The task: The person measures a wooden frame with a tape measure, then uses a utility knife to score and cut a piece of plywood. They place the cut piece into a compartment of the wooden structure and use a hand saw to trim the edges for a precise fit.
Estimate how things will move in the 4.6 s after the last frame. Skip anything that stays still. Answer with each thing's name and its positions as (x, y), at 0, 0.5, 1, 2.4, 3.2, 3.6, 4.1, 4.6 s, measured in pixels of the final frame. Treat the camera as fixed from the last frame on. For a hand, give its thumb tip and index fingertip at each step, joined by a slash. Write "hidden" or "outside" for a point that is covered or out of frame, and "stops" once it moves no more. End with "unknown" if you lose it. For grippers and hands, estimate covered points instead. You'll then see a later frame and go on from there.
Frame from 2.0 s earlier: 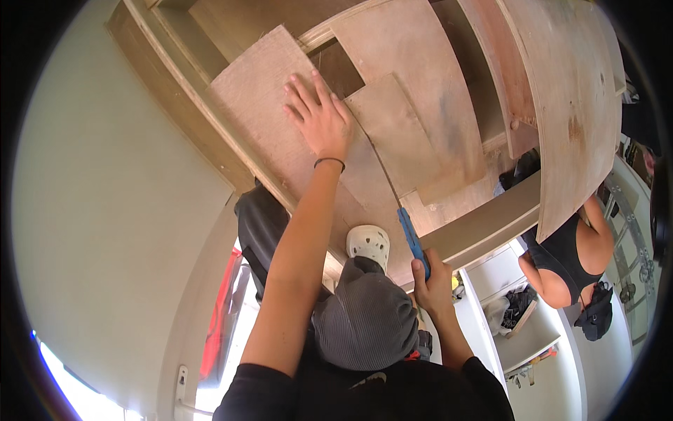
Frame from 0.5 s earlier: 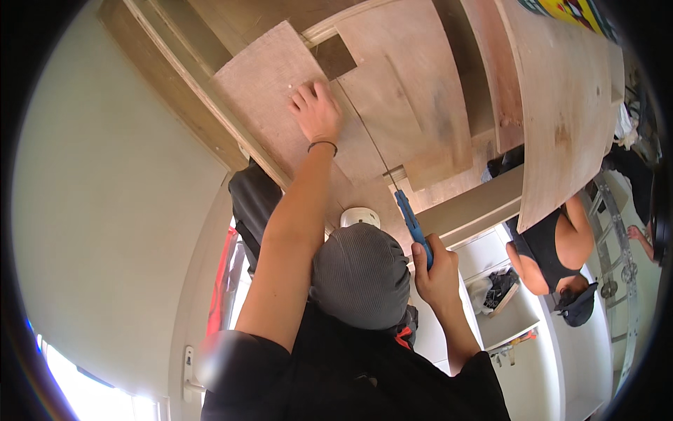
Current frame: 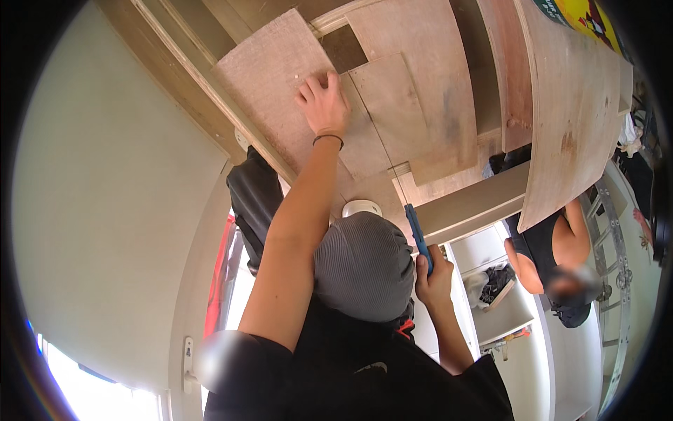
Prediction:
hand saw with blue handle: (408, 208) (410, 213) (408, 222) (374, 128) (379, 141) (389, 166) (388, 158) (361, 101)
left hand: (335, 87)/(333, 78) (335, 84)/(331, 77) (332, 84)/(330, 77) (333, 81)/(332, 73) (332, 77)/(321, 61) (332, 80)/(323, 63) (334, 83)/(324, 64) (338, 75)/(330, 56)
right hand: (416, 255)/(419, 254) (416, 261)/(419, 256) (413, 266)/(418, 264) (385, 169)/(388, 176) (392, 187)/(399, 193) (398, 200)/(405, 201) (395, 193)/(403, 192) (368, 132)/(377, 143)

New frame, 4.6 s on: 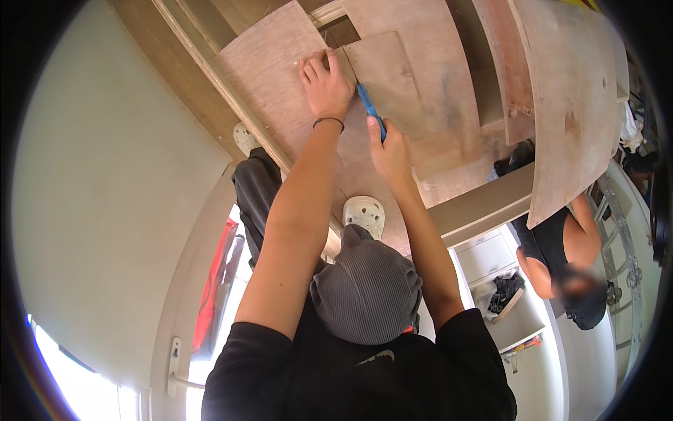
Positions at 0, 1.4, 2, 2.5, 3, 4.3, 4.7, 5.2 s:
hand saw with blue handle: (361, 89) (411, 221) (399, 178) (390, 167) (368, 97) (368, 101) (391, 149) (385, 140)
right hand: (368, 119)/(377, 133) (415, 270)/(418, 263) (408, 213)/(412, 200) (395, 203)/(402, 194) (376, 130)/(386, 145) (379, 146)/(389, 148) (398, 185)/(407, 180) (393, 179)/(405, 178)

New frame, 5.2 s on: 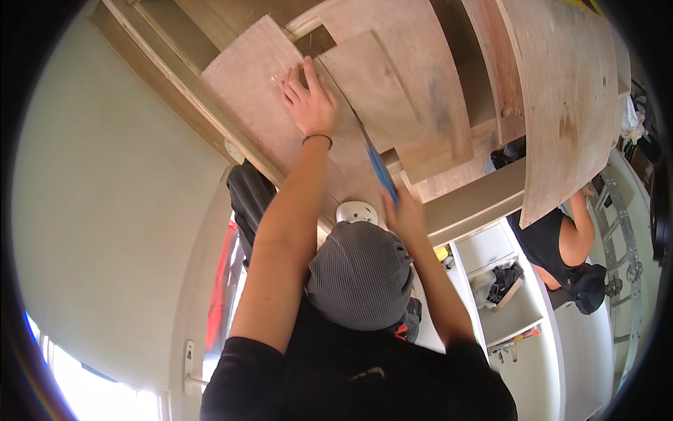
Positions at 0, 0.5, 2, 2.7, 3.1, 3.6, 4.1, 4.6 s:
hand saw with blue handle: (371, 149) (380, 155) (370, 134) (365, 146) (368, 141) (365, 140) (363, 142) (367, 151)
left hand: (321, 78)/(308, 59) (320, 76)/(306, 58) (324, 73)/(308, 55) (332, 82)/(308, 60) (334, 80)/(311, 57) (329, 79)/(306, 58) (307, 80)/(290, 62) (316, 98)/(305, 78)
right hand: (379, 190)/(392, 185) (390, 188)/(399, 193) (383, 173)/(391, 180) (372, 173)/(381, 179) (375, 171)/(382, 173) (371, 172)/(380, 171) (365, 172)/(374, 174) (369, 177)/(375, 171)

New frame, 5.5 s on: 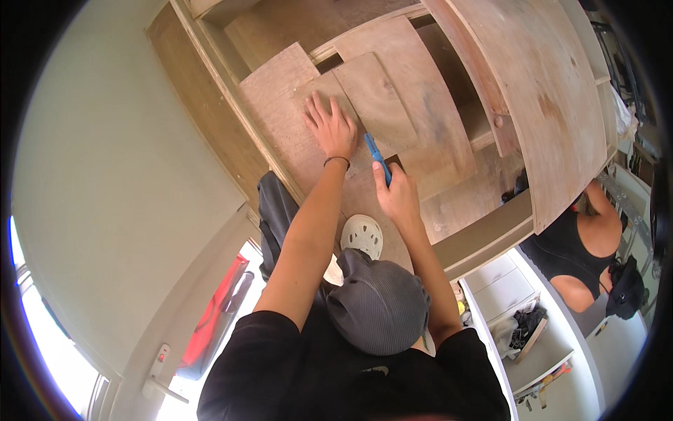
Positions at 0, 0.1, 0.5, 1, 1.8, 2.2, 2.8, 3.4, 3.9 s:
hand saw with blue handle: (369, 139) (366, 132) (377, 151) (371, 149) (359, 129) (361, 136) (382, 177) (405, 211) (387, 191)
right hand: (374, 163)/(386, 178) (373, 161)/(384, 176) (389, 189)/(402, 200) (379, 180)/(390, 192) (368, 165)/(381, 169) (370, 176)/(381, 173) (392, 212)/(403, 210) (411, 246)/(414, 236) (395, 230)/(403, 220)

